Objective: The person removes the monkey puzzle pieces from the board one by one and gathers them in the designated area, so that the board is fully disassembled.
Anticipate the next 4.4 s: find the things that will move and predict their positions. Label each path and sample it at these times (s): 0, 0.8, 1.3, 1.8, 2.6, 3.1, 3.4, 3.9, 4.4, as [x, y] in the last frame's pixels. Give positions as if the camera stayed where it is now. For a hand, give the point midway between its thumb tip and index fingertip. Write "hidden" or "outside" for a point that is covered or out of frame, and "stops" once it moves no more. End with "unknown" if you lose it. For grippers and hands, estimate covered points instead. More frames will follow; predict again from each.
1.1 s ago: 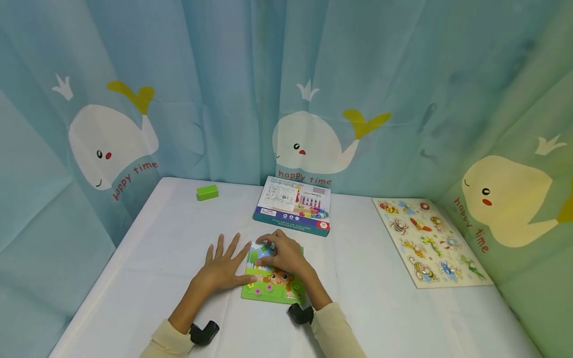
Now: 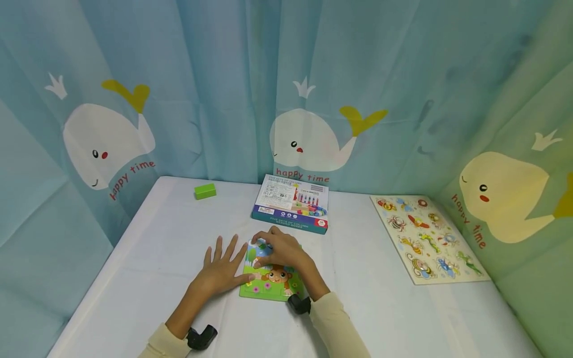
left hand: [260, 261] [276, 290] [282, 293] [284, 294] [289, 298] stops
right hand: [264, 254] [270, 244] stops

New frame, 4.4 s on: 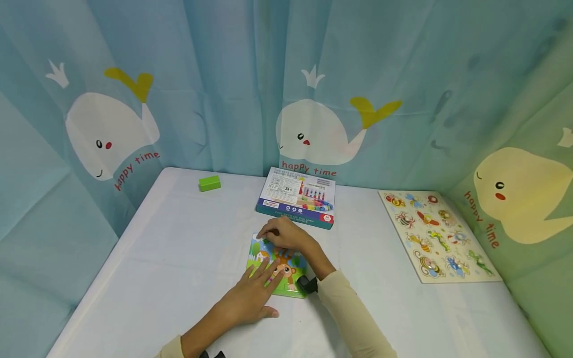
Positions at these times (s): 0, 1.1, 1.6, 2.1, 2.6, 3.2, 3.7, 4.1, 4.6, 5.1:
sky and tree corner puzzle piece: [261, 245] [261, 244] [262, 244] [262, 243] [267, 239] [274, 238] [308, 240] [322, 248] stops
right hand: [273, 237] [270, 233] [271, 236] [273, 237] [276, 231] [286, 231] [322, 233] [336, 241] [336, 243] [339, 245]

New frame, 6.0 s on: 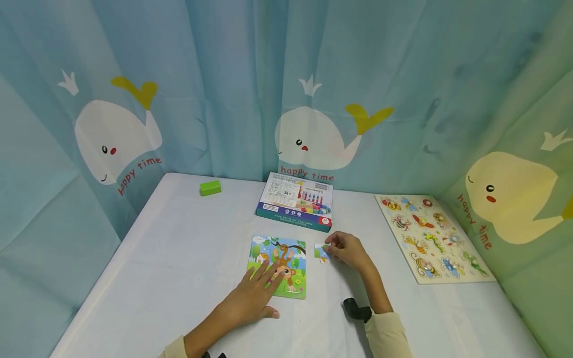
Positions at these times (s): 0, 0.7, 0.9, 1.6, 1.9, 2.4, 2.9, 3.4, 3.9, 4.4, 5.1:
monkey tail puzzle piece: [278, 249] [278, 249] [278, 249] [278, 249] [278, 249] [278, 249] [277, 247] [279, 247] [279, 245] [283, 244] [303, 240]
left hand: [293, 295] [292, 293] [290, 286] stops
right hand: [337, 245] [308, 236] [295, 243] [285, 248] [286, 249] [286, 249] [285, 247] [288, 244] [290, 244] [294, 236] [316, 234]

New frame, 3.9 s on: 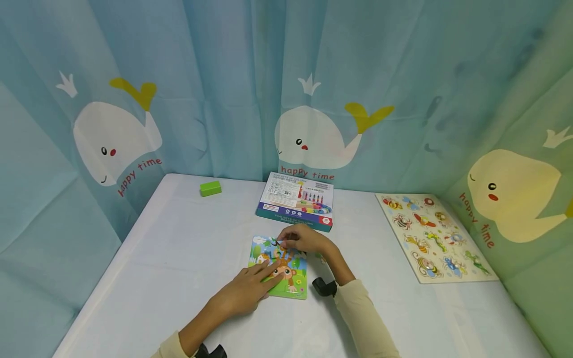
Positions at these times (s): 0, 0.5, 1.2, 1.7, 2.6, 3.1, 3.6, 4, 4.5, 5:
monkey tail puzzle piece: [279, 246] [283, 244] [303, 240] [329, 240] [345, 252] stops
right hand: [291, 244] [294, 236] [316, 234] [345, 234] [360, 246] [360, 248] [358, 247] [359, 245] [327, 240] [301, 249]

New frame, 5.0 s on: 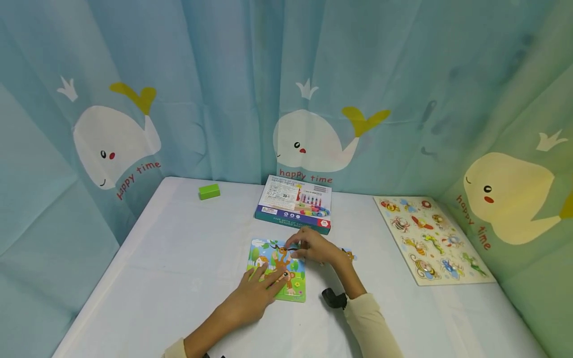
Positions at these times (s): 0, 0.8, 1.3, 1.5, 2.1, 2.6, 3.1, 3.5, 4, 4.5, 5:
branch tip corner puzzle piece: [294, 253] [294, 253] [294, 253] [294, 253] [294, 253] [292, 252] [292, 250] [291, 248] [301, 246] [337, 245] [367, 256]
right hand: [299, 252] [295, 248] [295, 249] [294, 249] [292, 249] [294, 248] [296, 248] [299, 246] [311, 238] [348, 238] [379, 247]

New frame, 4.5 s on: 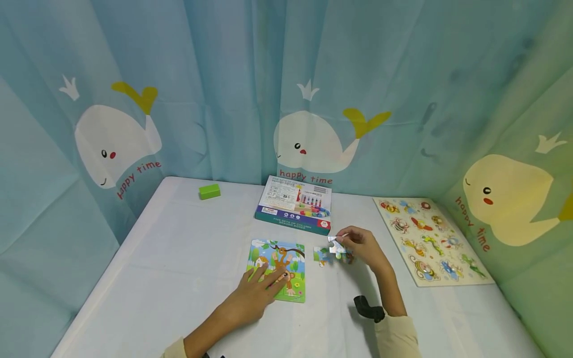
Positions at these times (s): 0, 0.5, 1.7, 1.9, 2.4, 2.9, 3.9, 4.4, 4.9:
branch tip corner puzzle piece: [337, 246] [366, 256] stops
right hand: [348, 238] [379, 248] [380, 255] [381, 251] [341, 242] [290, 248] [279, 254] stops

